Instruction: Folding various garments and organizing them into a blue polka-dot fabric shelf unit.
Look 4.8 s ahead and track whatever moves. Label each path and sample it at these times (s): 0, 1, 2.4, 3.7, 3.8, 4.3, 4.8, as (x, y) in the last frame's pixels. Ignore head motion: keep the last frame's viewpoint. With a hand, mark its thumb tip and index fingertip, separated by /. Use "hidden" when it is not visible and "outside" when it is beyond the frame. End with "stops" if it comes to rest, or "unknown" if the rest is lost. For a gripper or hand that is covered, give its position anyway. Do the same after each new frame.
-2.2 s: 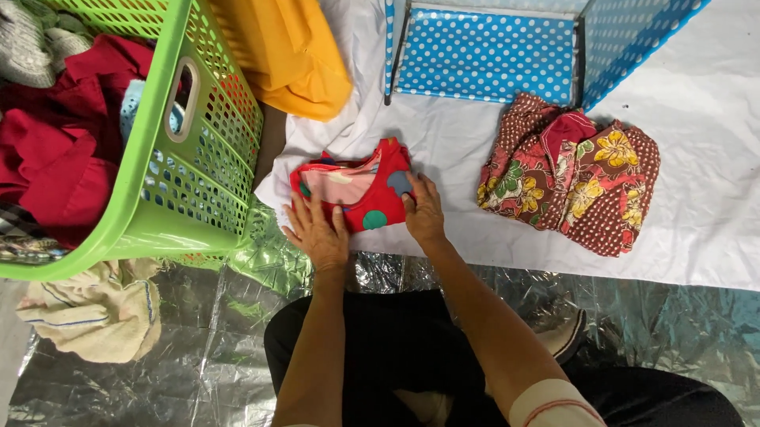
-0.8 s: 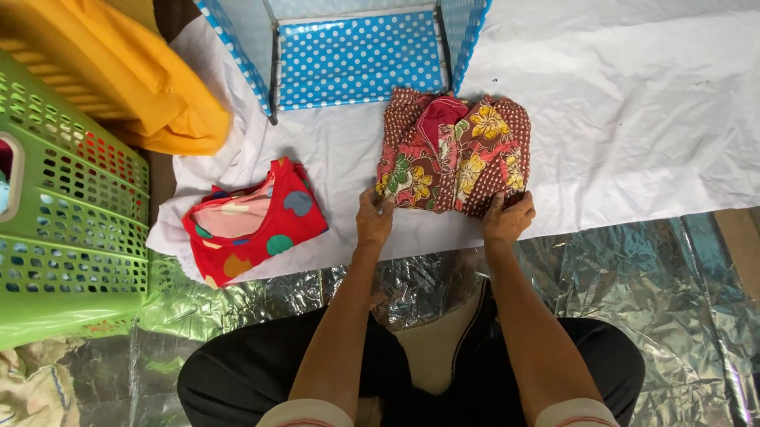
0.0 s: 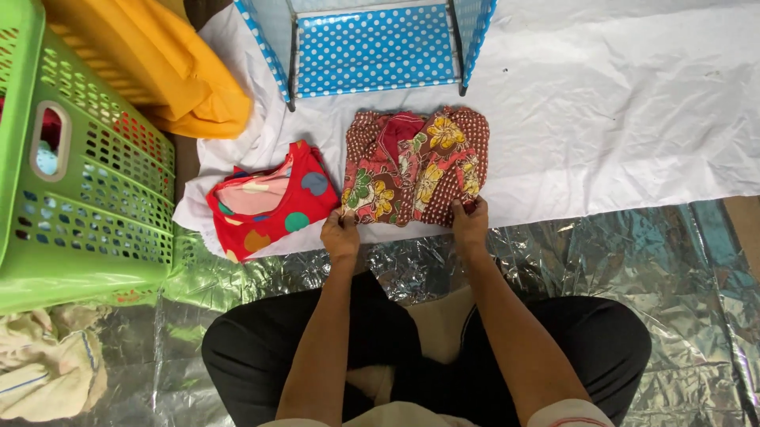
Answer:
brown floral collared shirt: (414, 167) (394, 172) (393, 175) (392, 170) stops
left hand: (348, 211)/(346, 210) (360, 148)/(351, 137) (359, 125)/(361, 134) (354, 142)/(359, 123) (356, 141)/(361, 124) (374, 178)/(358, 173) (378, 199)/(367, 199)
right hand: (451, 200)/(470, 196) (420, 143)/(422, 128) (435, 125)/(433, 125) (432, 118)/(433, 119) (430, 119)/(431, 118) (407, 163)/(428, 170) (405, 187)/(422, 180)

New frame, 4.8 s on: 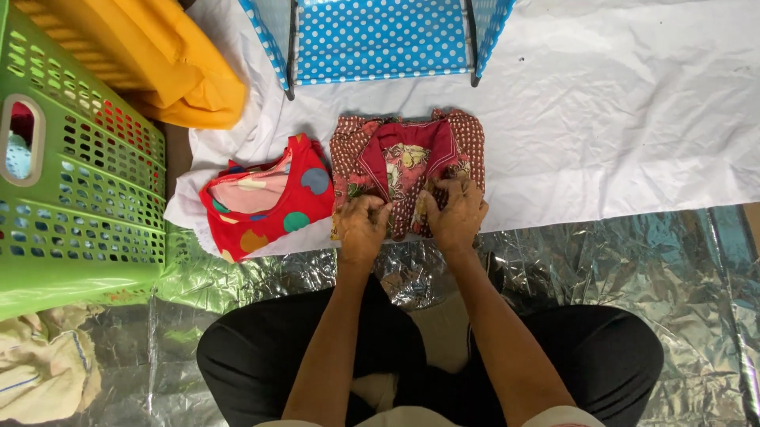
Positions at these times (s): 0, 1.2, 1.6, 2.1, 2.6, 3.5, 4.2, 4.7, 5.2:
left hand: (393, 206)/(381, 206) (394, 239)/(393, 228) (391, 234)/(388, 231) (394, 235)/(387, 209) (392, 233)/(387, 208) (363, 200)/(336, 187) (369, 191)/(349, 197) (372, 184)/(347, 190) (370, 183)/(356, 190)
right hand: (423, 193)/(441, 186) (412, 230)/(417, 227) (412, 227)/(416, 228) (411, 227)/(415, 206) (411, 225)/(415, 204) (450, 181)/(484, 175) (442, 178)/(465, 184) (449, 174)/(470, 179) (442, 172)/(461, 180)

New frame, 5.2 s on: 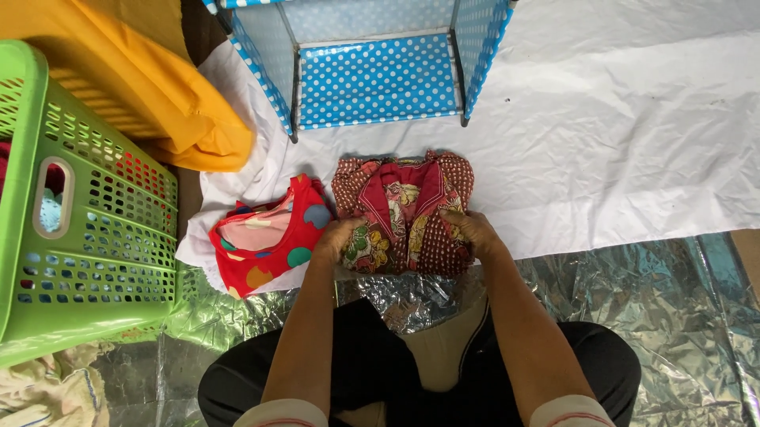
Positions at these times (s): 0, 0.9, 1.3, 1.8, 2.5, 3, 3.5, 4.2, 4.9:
brown floral collared shirt: (404, 213) (388, 168) (367, 133) (351, 75) stops
left hand: (367, 218)/(355, 224) (345, 187)/(336, 176) (330, 147)/(320, 141) (323, 100)/(299, 67) (321, 139)/(321, 116) (325, 149)/(319, 125) (323, 170)/(316, 145) (314, 214)/(303, 190) (273, 264)/(247, 249)
right hand: (434, 207)/(454, 212) (425, 170)/(442, 138) (399, 125)/(414, 98) (373, 71)/(412, 60) (398, 106)/(405, 81) (394, 119)/(406, 93) (389, 137)/(401, 115) (369, 178)/(381, 162) (319, 222)/(343, 211)

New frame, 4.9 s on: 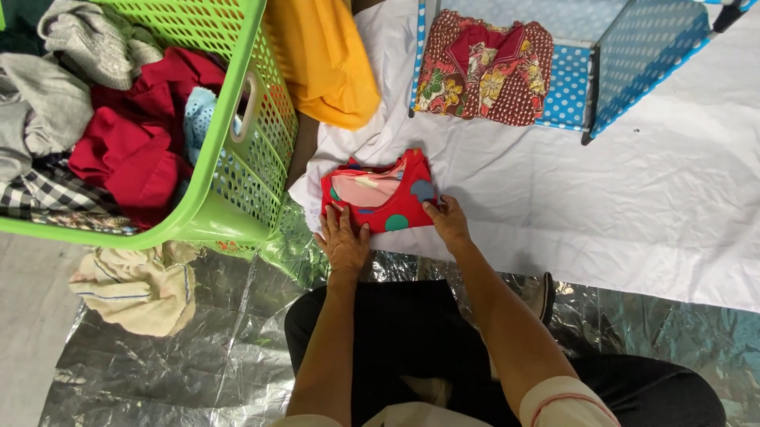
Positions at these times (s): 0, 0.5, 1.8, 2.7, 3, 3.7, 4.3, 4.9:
red top with colorful dots: (378, 198) (379, 198) (410, 195) (467, 212) (466, 213) (465, 210) (462, 205) (462, 204)
left hand: (367, 227)/(346, 206) (363, 234)/(354, 211) (383, 211)/(377, 211) (419, 190)/(414, 180) (427, 181)/(425, 172) (427, 178)/(425, 175) (458, 211)/(450, 184) (459, 207)/(450, 182)
right hand: (423, 200)/(442, 197) (407, 202)/(424, 204) (448, 201)/(456, 186) (516, 182)/(524, 177) (507, 175)/(514, 174) (510, 178)/(517, 177) (480, 204)/(491, 183) (478, 199)/(488, 183)

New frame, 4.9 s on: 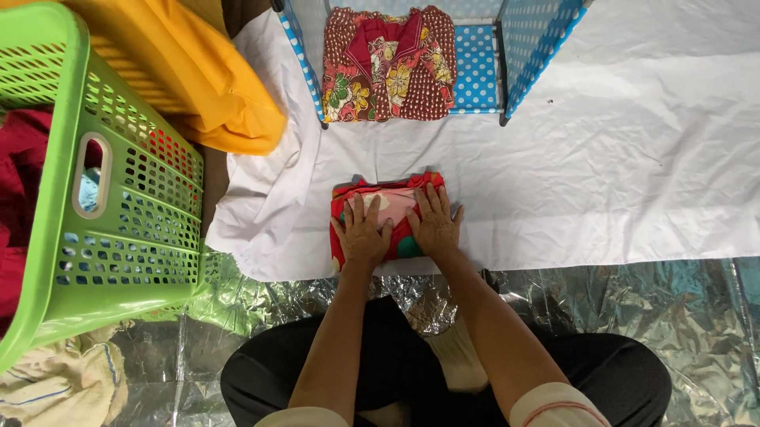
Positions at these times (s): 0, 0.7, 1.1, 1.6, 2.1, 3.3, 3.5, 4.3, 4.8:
red top with colorful dots: (393, 219) (392, 223) (393, 223) (388, 224) (389, 168) (392, 84) (389, 70) (384, 72) (383, 73)
left hand: (390, 223)/(377, 197) (352, 242)/(330, 232) (366, 241)/(348, 245) (358, 238)/(345, 234) (355, 189)/(343, 181) (367, 122)/(362, 108) (357, 106)/(355, 90) (379, 127)/(375, 92) (379, 144)/(370, 110)
right hand: (409, 209)/(417, 190) (436, 223)/(456, 217) (432, 226)/(450, 225) (407, 223)/(437, 215) (424, 173)/(438, 155) (429, 98)/(445, 70) (427, 85)/(441, 53) (409, 120)/(408, 93) (407, 131)/(414, 104)

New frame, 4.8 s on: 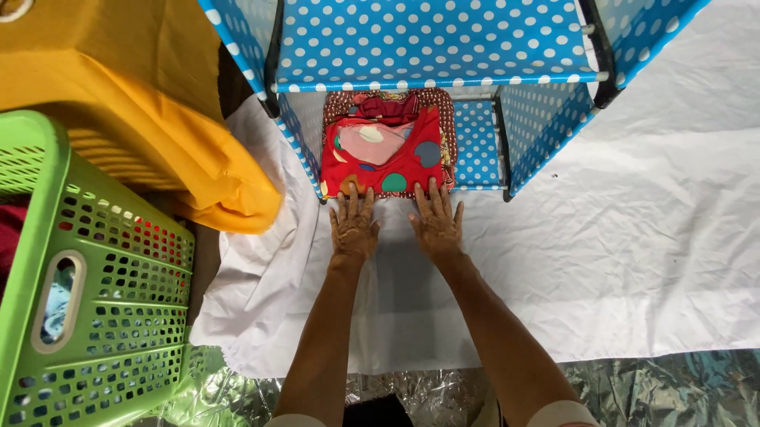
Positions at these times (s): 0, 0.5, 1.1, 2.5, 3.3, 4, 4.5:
left hand: (380, 224)/(371, 189) (360, 302)/(338, 274) (343, 352)/(317, 321) (298, 384)/(273, 357) outside/(116, 418) outside (5, 392)/(9, 355)
right hand: (410, 213)/(417, 184) (401, 303)/(410, 275) (401, 345)/(411, 313) (343, 361)/(349, 325) (224, 330)/(220, 283) (2, 362)/(0, 307) (10, 330)/(31, 299)

